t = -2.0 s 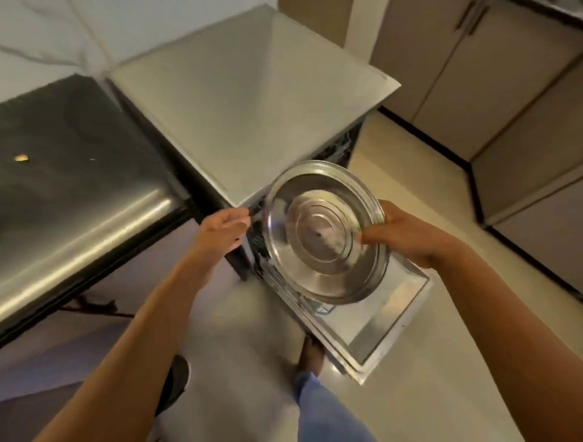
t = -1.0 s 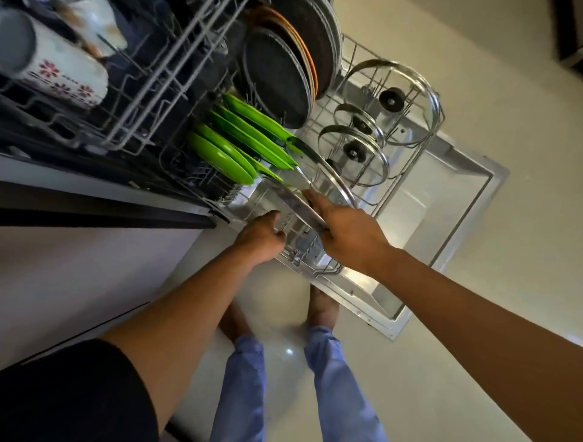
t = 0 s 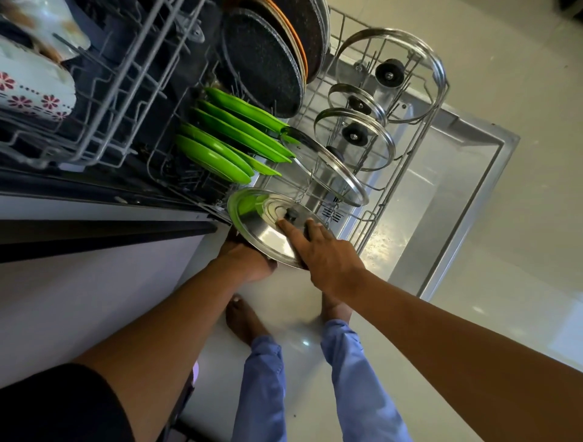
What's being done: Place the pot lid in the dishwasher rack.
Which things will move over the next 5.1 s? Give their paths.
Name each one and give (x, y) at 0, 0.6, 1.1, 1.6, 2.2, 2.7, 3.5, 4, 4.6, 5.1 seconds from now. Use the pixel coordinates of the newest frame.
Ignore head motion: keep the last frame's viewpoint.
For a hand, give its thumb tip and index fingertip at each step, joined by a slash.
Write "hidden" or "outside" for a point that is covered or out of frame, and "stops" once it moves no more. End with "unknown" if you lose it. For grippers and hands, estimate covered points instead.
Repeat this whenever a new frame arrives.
steel pot lid with black knob: (278, 228) (272, 223) (290, 228) (277, 217) (285, 228) (284, 227) (287, 218) (274, 212) (290, 210) (290, 212)
left hand: (278, 256)/(272, 228) (276, 254)/(268, 222) (277, 257)/(269, 225) (279, 259)/(275, 238) (278, 258)/(267, 222) (252, 258)/(241, 221) (262, 258)/(249, 228) (270, 257)/(260, 230) (270, 255)/(259, 228) (274, 244)/(266, 219)
right hand: (316, 260)/(284, 215) (319, 254)/(295, 212) (328, 255)/(307, 214) (317, 248)/(302, 209) (327, 261)/(301, 217) (320, 271)/(314, 219) (325, 266)/(302, 220) (316, 258)/(290, 208) (330, 249)/(303, 204) (328, 252)/(303, 212)

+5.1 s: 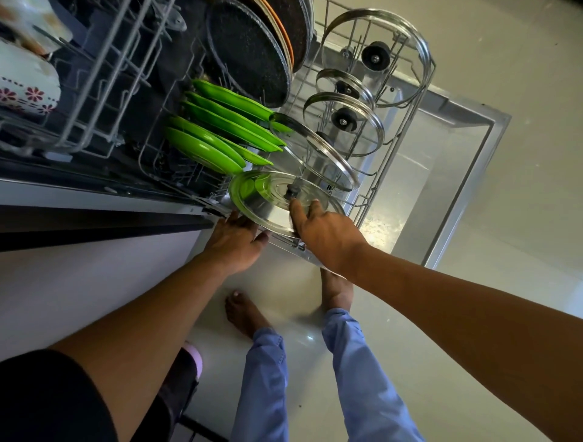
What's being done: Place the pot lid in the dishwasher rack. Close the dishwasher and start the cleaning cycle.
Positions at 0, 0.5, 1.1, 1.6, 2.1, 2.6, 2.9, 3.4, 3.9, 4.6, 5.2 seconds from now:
steel pot lid with black knob: (284, 202) (282, 211) (281, 213) (151, 147) stops
wire dishwasher rack with plates and lids: (288, 126) (288, 126) (288, 126) (288, 126) (286, 135) (278, 124) (260, 112) (221, 100) (187, 90) (182, 85) (191, 77)
left hand: (267, 231)/(259, 208) (264, 238)/(259, 210) (216, 244)/(203, 226) (298, 170)/(303, 166) (365, 204)/(380, 206) (353, 193)/(366, 187) (327, 182)/(341, 174) (285, 165)/(302, 163) (244, 145)/(263, 144) (208, 128)/(226, 123) (205, 125)/(229, 129)
right hand: (322, 237)/(295, 198) (316, 247)/(310, 207) (348, 239)/(328, 196) (411, 98)/(418, 82) (407, 118)/(402, 132) (385, 118)/(381, 124) (358, 107)/(354, 113) (319, 98)/(316, 99) (281, 88)/(281, 89) (242, 78)/(236, 78) (235, 79)/(233, 73)

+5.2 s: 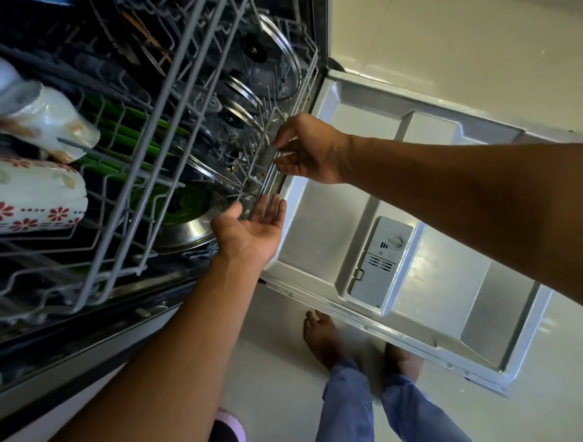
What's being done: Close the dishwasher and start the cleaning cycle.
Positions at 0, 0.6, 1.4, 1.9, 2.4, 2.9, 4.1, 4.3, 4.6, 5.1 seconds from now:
wire dishwasher rack with plates and lids: (223, 141) (228, 172) stops
steel dishwasher door: (414, 232) (414, 232) (414, 232) (417, 235) (412, 236) (408, 235) (448, 229) (461, 225) (490, 212) (465, 146)
left hand: (243, 201)/(269, 199) (294, 226)/(307, 234) (554, 301)/(528, 299) (538, 323)/(517, 305) (534, 314)/(499, 279) (528, 304)/(538, 307) outside outside outside unknown
right hand: (275, 149)/(273, 143) (368, 161)/(362, 164) (556, 271)/(521, 233) (573, 256)/(547, 257) (577, 260)/(543, 260) (558, 219)/(566, 218) outside outside outside unknown

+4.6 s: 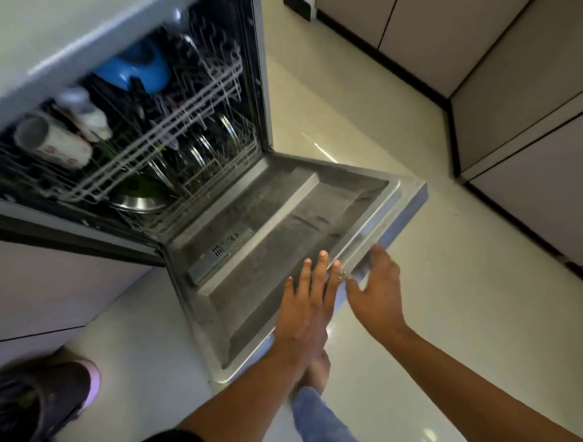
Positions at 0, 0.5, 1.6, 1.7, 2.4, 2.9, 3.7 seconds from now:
steel dishwasher door: (287, 251) (252, 203) (172, 121) (170, 122) (190, 117) (145, 159) (145, 159)
left hand: (326, 333)/(329, 261) (250, 254)/(232, 180) (98, 103)/outside (83, 97)/outside (67, 92)/outside (60, 114)/outside outside
right hand: (347, 279)/(367, 246) (280, 230)/(241, 163) (133, 87)/outside (131, 82)/outside (136, 75)/outside (131, 73)/outside (27, 144)/outside

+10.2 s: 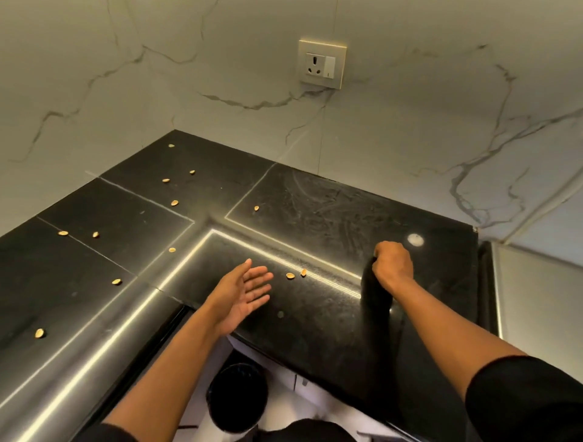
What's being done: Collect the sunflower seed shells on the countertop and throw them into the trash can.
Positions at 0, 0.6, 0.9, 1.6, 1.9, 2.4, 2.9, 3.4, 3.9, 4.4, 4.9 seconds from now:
seed shell: (335, 271) (267, 289) (236, 298) (232, 315) (239, 315) (252, 315) (241, 292) (230, 265) (185, 270) (184, 260) (188, 260)
seed shell: (290, 275) (290, 275) (290, 275) (274, 289) (267, 296) (255, 306) (237, 283) (218, 253) (175, 255) (177, 245) (182, 244)
seed shell: (303, 272) (303, 272) (303, 272) (303, 272) (303, 272) (303, 274) (258, 264) (217, 255) (175, 257) (176, 247) (181, 246)
left hand: (252, 264)/(268, 272) (244, 270)/(268, 271) (218, 275)/(241, 276) (217, 289)/(241, 289) (234, 284)/(256, 284) (242, 291)/(264, 288) (223, 266)/(247, 268) (203, 239)/(224, 238) (160, 239)/(183, 238) (161, 229)/(185, 229) (168, 228)/(190, 228)
right hand: (387, 264)/(378, 265) (246, 285)/(239, 288) (295, 274)/(288, 270) (288, 273)/(281, 278) (250, 289)/(249, 292) (314, 272)/(306, 274) (279, 261)/(277, 263) (235, 223)/(231, 217) (255, 204)/(250, 207) (248, 210)/(242, 206) (247, 213)/(238, 214)

